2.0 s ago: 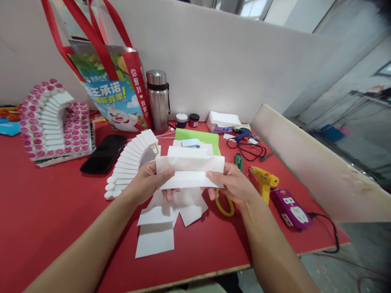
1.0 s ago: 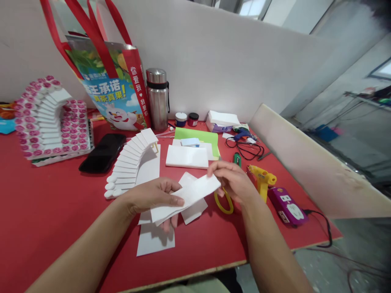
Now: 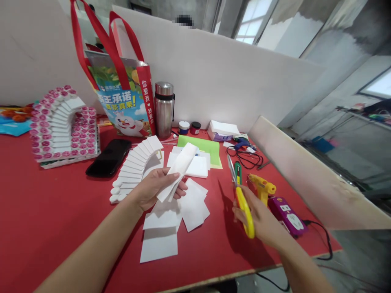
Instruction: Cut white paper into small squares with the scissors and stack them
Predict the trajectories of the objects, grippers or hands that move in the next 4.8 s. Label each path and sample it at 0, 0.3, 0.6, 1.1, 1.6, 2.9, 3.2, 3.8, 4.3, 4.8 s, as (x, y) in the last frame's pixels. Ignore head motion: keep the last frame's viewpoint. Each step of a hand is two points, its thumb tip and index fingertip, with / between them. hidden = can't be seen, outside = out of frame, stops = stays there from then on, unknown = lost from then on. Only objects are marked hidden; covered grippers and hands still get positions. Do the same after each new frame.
yellow and red handled scissors: (241, 199) (241, 205) (225, 212) (221, 209) (220, 207) (228, 190) (219, 187) (220, 193) stops
white paper sheet: (177, 173) (181, 172) (185, 177) (184, 180) (183, 181) (174, 186) (176, 196) (183, 203) stops
white paper sheet: (193, 166) (193, 166) (193, 166) (193, 166) (193, 166) (193, 166) (193, 166) (193, 166) (184, 164) (183, 163)
left hand: (182, 175)/(181, 180) (184, 174)/(184, 185) (190, 179)/(189, 187) (192, 182)/(191, 189) (190, 181)/(189, 190) (182, 178)/(186, 182) (184, 189)/(186, 184) (187, 188)/(182, 192) stops
right hand: (231, 204)/(230, 188) (229, 213)/(221, 197) (212, 227)/(206, 201) (208, 223)/(204, 204) (205, 220)/(206, 206) (226, 187)/(228, 185) (220, 184)/(224, 186) (198, 168)/(198, 169) (193, 162)/(192, 157) (193, 161)/(192, 159)

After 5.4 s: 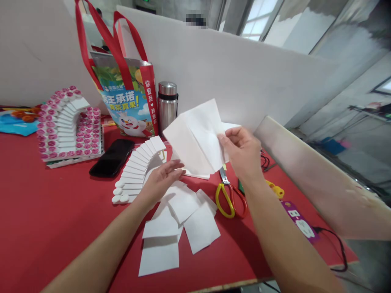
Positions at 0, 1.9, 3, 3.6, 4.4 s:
white paper sheet: (197, 138) (185, 187) (200, 173) (204, 181) (197, 181)
left hand: (182, 169)/(184, 164) (173, 172)/(178, 163) (180, 172)/(182, 164) (171, 176)/(175, 175) (184, 177)/(177, 173)
right hand: (218, 136)/(223, 139) (212, 157)/(200, 163) (218, 168)/(215, 166) (225, 170)/(223, 170) (212, 177)/(217, 173)

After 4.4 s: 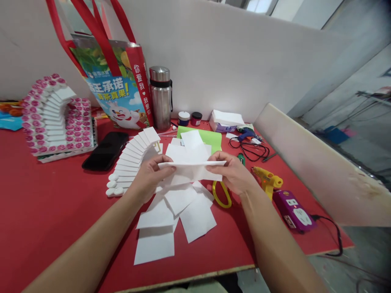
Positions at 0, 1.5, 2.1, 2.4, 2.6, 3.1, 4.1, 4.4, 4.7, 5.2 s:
yellow and red handled scissors: (222, 191) (222, 191) (222, 191) (222, 191) (222, 191) (222, 191) (222, 191) (220, 181) (223, 183) (230, 204)
white paper sheet: (191, 172) (188, 170) (191, 167) (197, 172) (197, 172) (188, 197) (190, 184) (184, 175) (177, 169) (177, 159)
left hand: (178, 168)/(172, 164) (180, 170)/(171, 166) (179, 170)/(180, 169) (177, 175)/(180, 174) (174, 179)/(179, 180) (193, 190)/(195, 195) (191, 193)/(190, 199) (187, 185)/(187, 189) (182, 174)/(182, 182) (181, 166)/(180, 176)
right hand: (207, 168)/(213, 163) (192, 174)/(190, 173) (209, 166)/(207, 163) (218, 166)/(217, 164) (218, 164)/(220, 165) (203, 171)/(209, 180) (211, 161)/(211, 162) (227, 186)/(226, 182) (228, 189)/(226, 178) (220, 214)/(216, 195)

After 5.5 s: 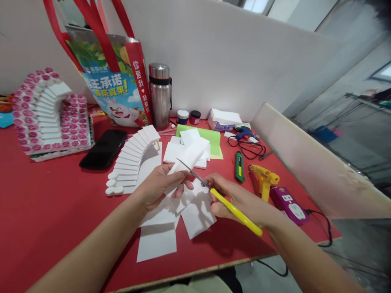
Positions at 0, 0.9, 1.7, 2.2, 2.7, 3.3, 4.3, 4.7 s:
yellow and red handled scissors: (221, 198) (217, 193) (222, 172) (229, 173) stops
white paper sheet: (186, 164) (176, 179) (181, 197) stops
white paper sheet: (192, 139) (192, 139) (192, 139) (193, 142) (178, 155) (185, 164) (185, 166) (193, 171)
left hand: (190, 171)/(189, 178) (192, 173)/(191, 182) (176, 162)/(179, 158) (171, 159)/(175, 157) (175, 154)/(178, 157) (186, 167)/(183, 160) (184, 166)/(180, 167) (187, 173)/(186, 174)
right hand: (206, 207)/(203, 189) (203, 204)/(207, 191) (224, 170)/(229, 171) (201, 156)/(197, 157) (199, 160)/(200, 155) (189, 170)/(188, 162) (184, 176)/(181, 170) (190, 169)/(192, 166)

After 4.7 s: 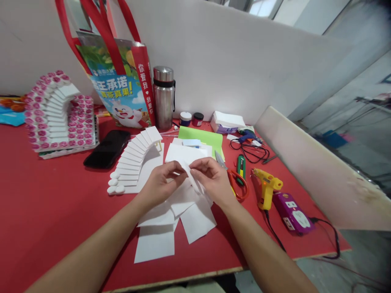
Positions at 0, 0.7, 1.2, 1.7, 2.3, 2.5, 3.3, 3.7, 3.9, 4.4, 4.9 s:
white paper sheet: (191, 173) (189, 175) (190, 175) (177, 184) (188, 172) (190, 170) (196, 172) (201, 173) (204, 182) (198, 183) (191, 176)
left hand: (188, 175)/(186, 176) (185, 171)/(181, 160) (185, 168)/(181, 160) (182, 170)/(180, 167) (171, 156)/(166, 156) (167, 153)/(163, 150) (182, 168)/(181, 159) (178, 168)/(179, 161) (176, 167)/(178, 164) (181, 172)/(173, 172) (180, 173)/(183, 165)
right hand: (191, 171)/(193, 167) (189, 173)/(192, 168) (194, 171)/(193, 160) (187, 176)/(186, 162) (203, 165)/(207, 165) (212, 162)/(214, 163) (209, 168)/(209, 158) (216, 169)/(213, 162) (218, 168)/(216, 164) (220, 166)/(213, 172) (208, 166)/(209, 158)

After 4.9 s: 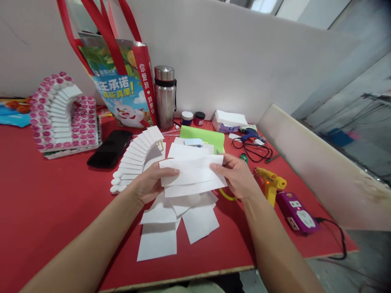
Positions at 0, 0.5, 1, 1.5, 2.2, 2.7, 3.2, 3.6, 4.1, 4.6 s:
white paper sheet: (192, 175) (188, 168) (187, 169) (189, 171) (190, 172) (191, 172) (197, 173) (199, 183) (190, 203) (189, 193)
left hand: (182, 172)/(185, 164) (181, 168)/(181, 161) (179, 166)/(177, 160) (180, 169)/(179, 159) (182, 167)/(184, 163) (182, 168)/(185, 165) (180, 174)/(185, 171) (169, 186)/(167, 189) (196, 200)/(192, 222) (196, 197)/(190, 205)
right hand: (210, 165)/(211, 157) (208, 162)/(214, 160) (209, 160)/(214, 162) (211, 160)/(218, 162) (204, 171)/(203, 163) (202, 173)/(200, 163) (213, 174)/(209, 169) (219, 174)/(220, 179) (209, 191)/(210, 198) (203, 177)/(202, 170)

